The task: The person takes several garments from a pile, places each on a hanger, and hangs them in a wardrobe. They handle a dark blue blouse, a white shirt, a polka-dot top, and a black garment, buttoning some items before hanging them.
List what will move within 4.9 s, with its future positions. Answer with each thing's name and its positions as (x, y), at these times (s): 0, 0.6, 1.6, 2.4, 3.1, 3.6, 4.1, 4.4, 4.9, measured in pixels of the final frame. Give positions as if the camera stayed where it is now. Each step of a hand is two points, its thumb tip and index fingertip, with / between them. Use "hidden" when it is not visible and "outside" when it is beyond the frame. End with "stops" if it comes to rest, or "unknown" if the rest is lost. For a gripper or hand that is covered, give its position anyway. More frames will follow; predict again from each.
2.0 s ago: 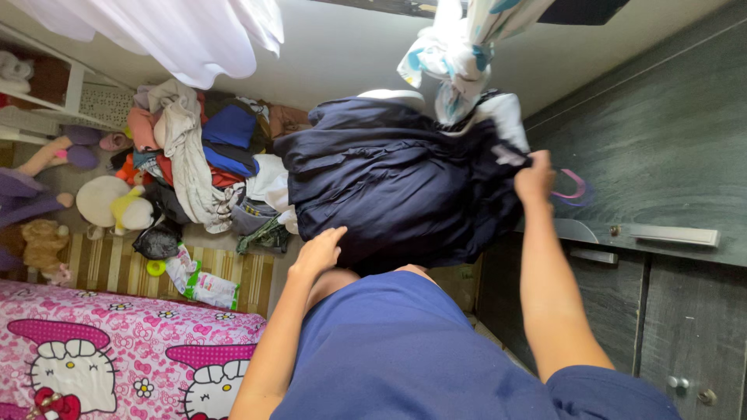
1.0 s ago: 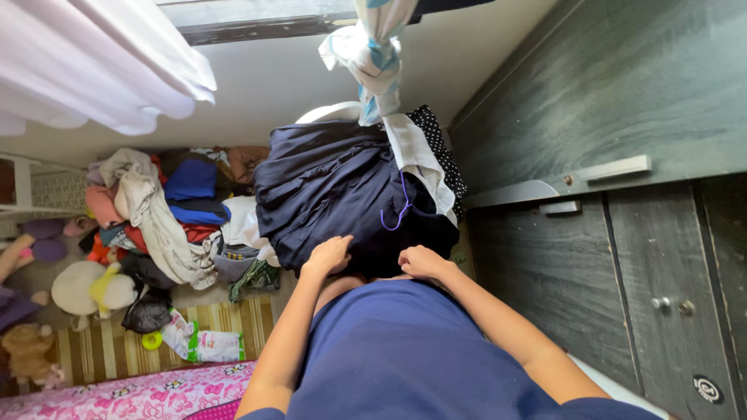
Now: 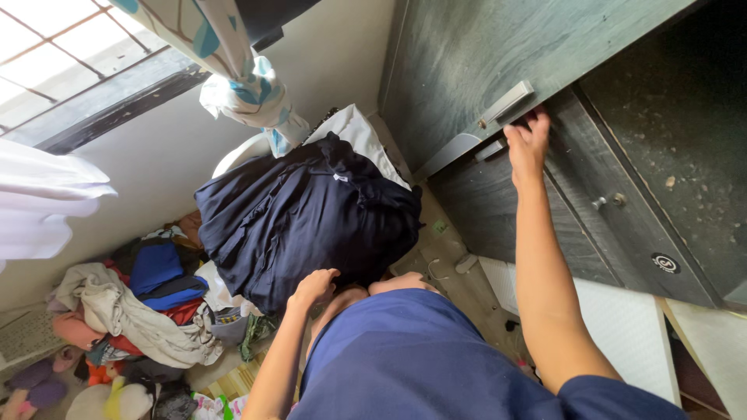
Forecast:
dark blue blouse: (309, 222) (309, 222) (309, 222) (309, 222) (265, 223) (337, 119) stops
dark grey wardrobe door: (502, 64) (405, 60) (392, 30) outside outside stops
white plastic chair: (242, 155) (242, 155) (231, 159) (191, 170) (201, 157) stops
left hand: (333, 285)/(339, 273) (334, 275)/(338, 253) (236, 189)/(218, 173) (199, 201)/(186, 181) (283, 174)/(283, 161) (482, 14)/outside (489, 9)/(498, 0) (502, 13)/outside (502, 14)/(518, 4)
right hand: (505, 131)/(532, 108) (383, 153)/(398, 124) (382, 148)/(395, 127) (310, 101)/(313, 75) (380, 88)/(385, 58) (500, 30)/(502, 5) (534, 20)/outside (549, 7)/outside outside

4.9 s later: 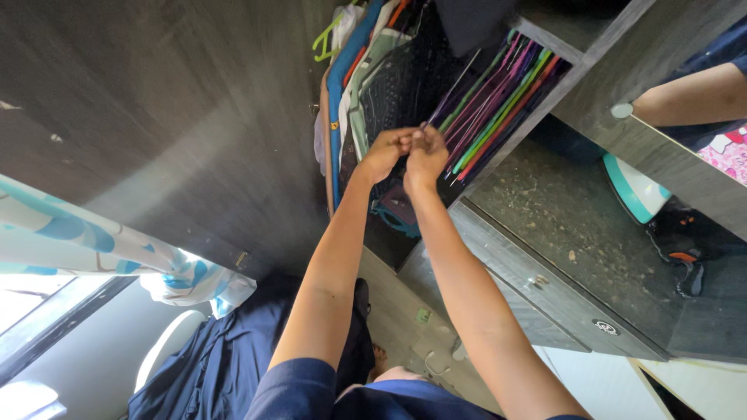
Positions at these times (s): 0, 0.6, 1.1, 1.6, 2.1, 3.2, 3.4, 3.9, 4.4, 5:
dark blue blouse: (233, 356) (233, 356) (233, 356) (233, 356) (233, 356) (233, 356) (233, 356) (233, 356) (211, 394) outside
purple hanger: (453, 99) (446, 94) (458, 83) (456, 89) (447, 87) (430, 120) (393, 219) (389, 287) (397, 330) (332, 345)
left hand: (413, 146)/(422, 135) (409, 143)/(411, 107) (405, 125)/(405, 109) (406, 135)/(404, 125) (409, 134)/(407, 126) (350, 149)/(362, 158) (375, 288)/(379, 287) (282, 356)/(284, 343) (241, 313)/(237, 311) (205, 330)/(205, 329)
right hand: (416, 134)/(420, 125) (414, 128)/(412, 112) (417, 117)/(418, 107) (421, 112)/(432, 110) (421, 111)/(437, 107) (410, 166)/(420, 145) (397, 194)/(396, 178) (379, 267)/(375, 258) (388, 314)/(386, 308) (322, 313)/(318, 316)

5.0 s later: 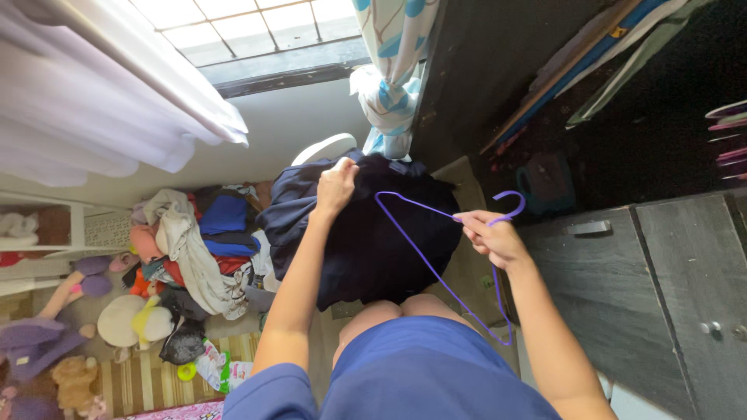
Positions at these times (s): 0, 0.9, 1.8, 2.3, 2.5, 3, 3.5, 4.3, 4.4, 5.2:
dark blue blouse: (362, 233) (388, 289) (421, 273) (421, 299) (418, 311) (399, 287) (406, 298) (415, 283) (421, 273) (438, 264)
purple hanger: (455, 251) (468, 226) (461, 197) (423, 195) (432, 192) (499, 165) (479, 203) (524, 200) (543, 190) (510, 114)
left hand: (356, 166)/(353, 166) (415, 229)/(408, 225) (403, 220)/(393, 221) (369, 211)/(366, 203) (378, 209)/(377, 200) (313, 208)/(316, 200) (375, 227)/(369, 214) (367, 254)/(357, 213) (365, 244)/(341, 192) (378, 357)/(386, 332)
right hand: (466, 220)/(457, 220) (451, 233)/(443, 224) (504, 212)/(507, 202) (477, 216)/(484, 201) (426, 219)/(421, 207) (481, 181)/(476, 183) (462, 210)/(459, 213) (512, 206)/(504, 207) (531, 197)/(519, 201) (487, 116)/(494, 133)

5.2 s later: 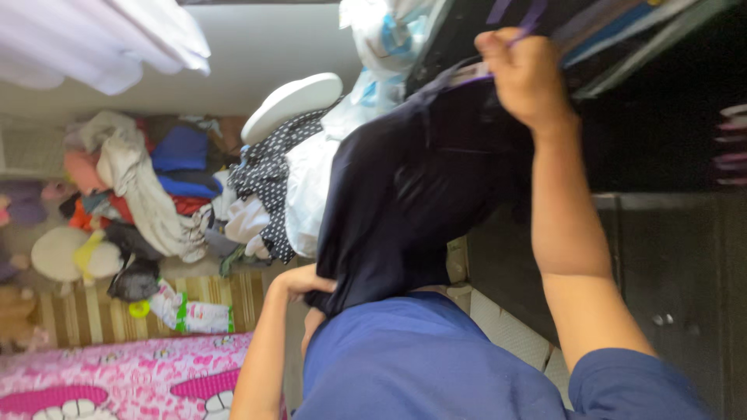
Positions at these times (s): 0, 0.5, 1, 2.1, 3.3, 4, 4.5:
dark blue blouse: (414, 192) (318, 173) (324, 171) (318, 172) (328, 180) (336, 155) (317, 165)
purple hanger: (508, 47) (306, 105) (306, 105) (306, 105) (308, 147) (316, 152) (316, 152)
left hand: (339, 292)/(349, 270) (288, 245)/(277, 239) (316, 232)/(311, 235) (284, 232)/(288, 227) (345, 152)/(311, 129) (290, 129)/(289, 122) (297, 246)/(293, 246)
right hand: (486, 40)/(489, 64) (336, 89)/(342, 77) (394, 163)/(399, 148) (425, 147)/(402, 157) (349, 243)/(354, 229) (394, 221)/(395, 218) (330, 216)/(340, 211)

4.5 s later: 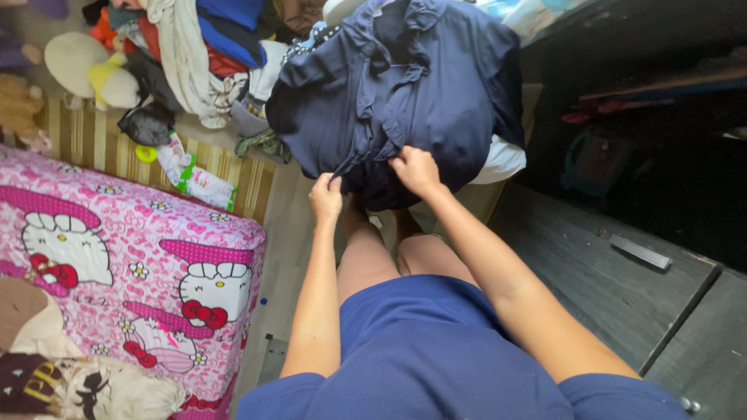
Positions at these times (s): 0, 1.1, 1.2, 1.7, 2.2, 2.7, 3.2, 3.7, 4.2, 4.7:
dark blue blouse: (397, 99) (389, 131) (396, 135) (405, 135) (408, 126) (398, 133) (405, 129) (403, 131) (400, 133) (393, 129)
left hand: (338, 176)/(334, 174) (328, 207)/(331, 206) (329, 203)/(334, 203) (364, 188)/(374, 188) (348, 155)/(343, 134) (395, 216)/(391, 205) (369, 193)/(372, 193) (340, 205)/(344, 201) (363, 204)/(350, 185) (360, 198)/(348, 183)
right hand: (388, 160)/(400, 158) (374, 206)/(379, 204) (375, 211)/(379, 208) (392, 219)/(392, 196) (427, 179)/(422, 174) (422, 189)/(411, 181) (451, 176)/(434, 171) (444, 200)/(445, 196) (430, 219)/(427, 208) (406, 234)/(407, 224)

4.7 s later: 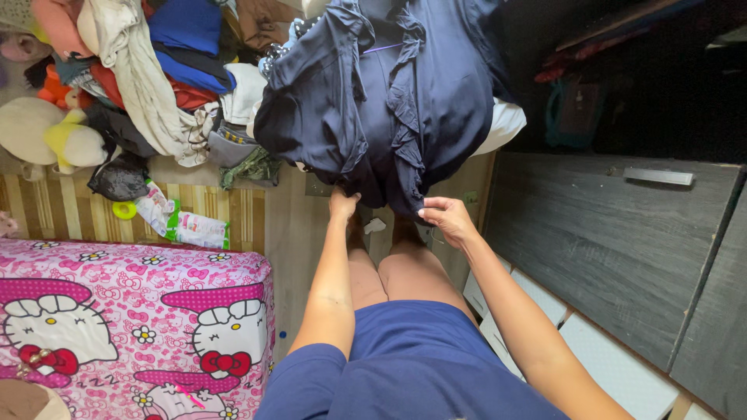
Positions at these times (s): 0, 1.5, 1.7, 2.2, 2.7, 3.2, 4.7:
dark blue blouse: (379, 105) (403, 111) (404, 111) (403, 114) (402, 113) (404, 113) (403, 91)
left hand: (360, 193)/(343, 181) (383, 196)/(387, 191) (399, 219)/(393, 193) (390, 209)/(387, 202) (409, 210)/(395, 186) (411, 201)/(399, 179) (423, 179)/(422, 181)
right hand: (422, 214)/(420, 204) (413, 207)/(413, 214) (414, 203)/(413, 205) (418, 211)/(426, 194) (422, 203)/(435, 189) (418, 207)/(435, 187) (432, 172)/(442, 166)

